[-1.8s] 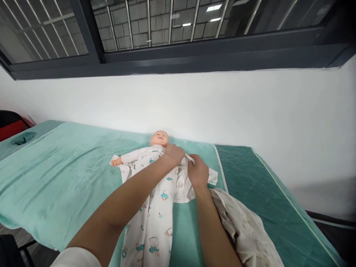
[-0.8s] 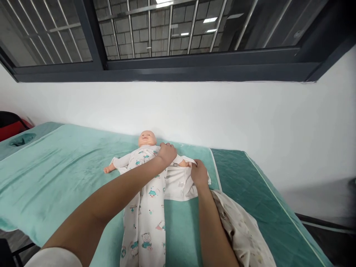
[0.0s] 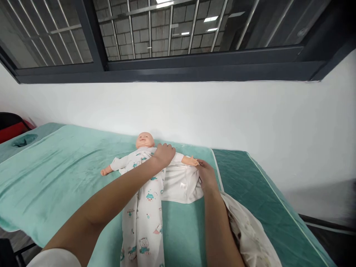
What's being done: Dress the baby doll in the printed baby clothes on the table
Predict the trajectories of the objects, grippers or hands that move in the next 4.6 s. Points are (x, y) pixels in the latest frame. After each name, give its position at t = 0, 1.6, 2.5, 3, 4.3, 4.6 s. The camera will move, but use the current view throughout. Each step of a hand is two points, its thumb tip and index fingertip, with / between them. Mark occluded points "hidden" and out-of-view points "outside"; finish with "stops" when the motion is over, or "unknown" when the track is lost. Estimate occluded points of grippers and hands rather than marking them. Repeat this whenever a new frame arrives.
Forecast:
baby doll: (142, 159) (147, 167) stops
white baby pants with teal print: (144, 211) (126, 214) (129, 228) (128, 245) (132, 221) (129, 227)
left hand: (167, 156)/(170, 152) (145, 167)/(142, 168) (137, 167)/(136, 170) (131, 198)/(129, 199) (138, 195)/(135, 196) (136, 206)/(134, 202)
right hand: (195, 164)/(193, 159) (150, 173)/(155, 160) (158, 189)/(167, 199) (161, 182)/(167, 191) (157, 188)/(162, 188) (156, 198)/(162, 204)

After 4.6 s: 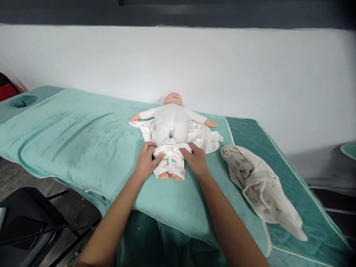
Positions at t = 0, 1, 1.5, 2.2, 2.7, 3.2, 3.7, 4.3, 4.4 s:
white baby pants with teal print: (170, 159) (170, 165) (169, 190) (172, 209) (171, 202) (144, 154) (145, 167) (146, 171) (146, 171)
left hand: (163, 154)/(159, 152) (166, 171)/(161, 164) (161, 195)/(156, 190) unknown
right hand: (180, 148)/(185, 153) (174, 175)/(182, 172) (181, 219)/(186, 200) unknown

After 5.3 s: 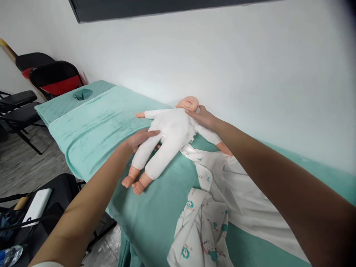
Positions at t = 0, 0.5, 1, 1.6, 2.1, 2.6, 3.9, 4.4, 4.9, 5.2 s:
white baby pants with teal print: (200, 230) (200, 230) (263, 257) outside (213, 256) (56, 209) (43, 226) stops
white baby shirt with teal print: (245, 194) (245, 194) outside outside (224, 243) (59, 213) (43, 230) stops
right hand: (185, 111)/(194, 107) (233, 151)/(243, 160) outside outside outside/(199, 231) outside outside unknown

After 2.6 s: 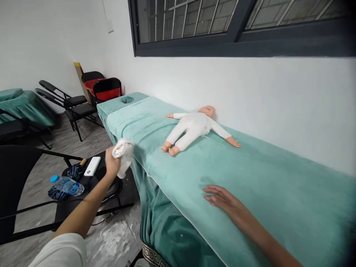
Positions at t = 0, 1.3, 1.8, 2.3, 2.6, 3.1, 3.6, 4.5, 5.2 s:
white baby pants with teal print: (123, 155) (104, 174) stops
white baby shirt with teal print: (125, 157) (102, 176) stops
cream printed baby wrap shirt: outside outside outside outside outside (352, 237) (302, 219) (283, 220) (281, 222)
left hand: (120, 153)/(119, 147) (130, 185)/(131, 180) (164, 251)/(156, 261) outside (274, 241)/(268, 244) (288, 204)/(278, 187) (263, 187)/(259, 179) (268, 192)/(262, 183) (278, 202)/(266, 188)
right hand: (212, 194)/(207, 188) (205, 248)/(202, 254) unknown

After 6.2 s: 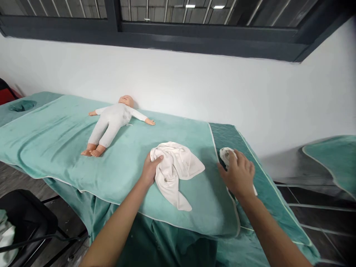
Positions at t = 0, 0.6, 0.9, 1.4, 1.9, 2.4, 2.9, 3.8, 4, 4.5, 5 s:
cream printed baby wrap shirt: (175, 169) (166, 166) (175, 157) (171, 160) (169, 165) (167, 162) (169, 148) stops
cream printed baby pants: (229, 159) (239, 174) stops
left hand: (164, 156)/(161, 151) (167, 142)/(163, 146) (139, 133)/(143, 126) (134, 135)/(133, 135) (154, 152)/(156, 146) (156, 146)/(153, 136) (159, 135)/(156, 127) (159, 145)/(156, 137) (157, 154)/(155, 146) (123, 149)/(122, 144) (132, 136)/(130, 129)
right hand: (220, 162)/(228, 150) (178, 138)/(170, 137) (203, 139)/(196, 135) (231, 146)/(220, 140) (182, 156)/(178, 149) (173, 149)/(179, 142) (175, 138)/(180, 132) (170, 151)/(173, 143) (169, 157)/(172, 148) (169, 180)/(172, 167) (169, 180)/(171, 166)

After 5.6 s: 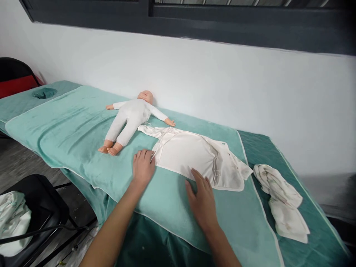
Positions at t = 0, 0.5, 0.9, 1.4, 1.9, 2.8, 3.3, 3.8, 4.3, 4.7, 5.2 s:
baby doll: (135, 113) (135, 113) (135, 113) (135, 113) (135, 113) (135, 113) (135, 113) (135, 113) (135, 115) (148, 117) (192, 143)
cream printed baby wrap shirt: (192, 156) (197, 158) (198, 158) (201, 158) (196, 158) (188, 156) stops
left hand: (154, 157)/(154, 154) (170, 161)/(171, 160) (180, 163)/(181, 163) (173, 166)/(173, 165) (173, 163)/(173, 164) (169, 165)/(172, 163) (167, 167)/(170, 165) (134, 146)/(138, 143) (122, 114)/(123, 117) (139, 114)/(142, 121) (190, 147)/(188, 142)
right hand: (187, 182)/(189, 170) (171, 139)/(173, 135) (171, 140)/(177, 134) (182, 139)/(182, 135) (188, 139)/(187, 137) (176, 153)/(179, 144) (185, 169)/(190, 158) (187, 143)/(192, 137) (149, 101)/(156, 102) (154, 97)/(165, 97) (199, 120)/(208, 118)

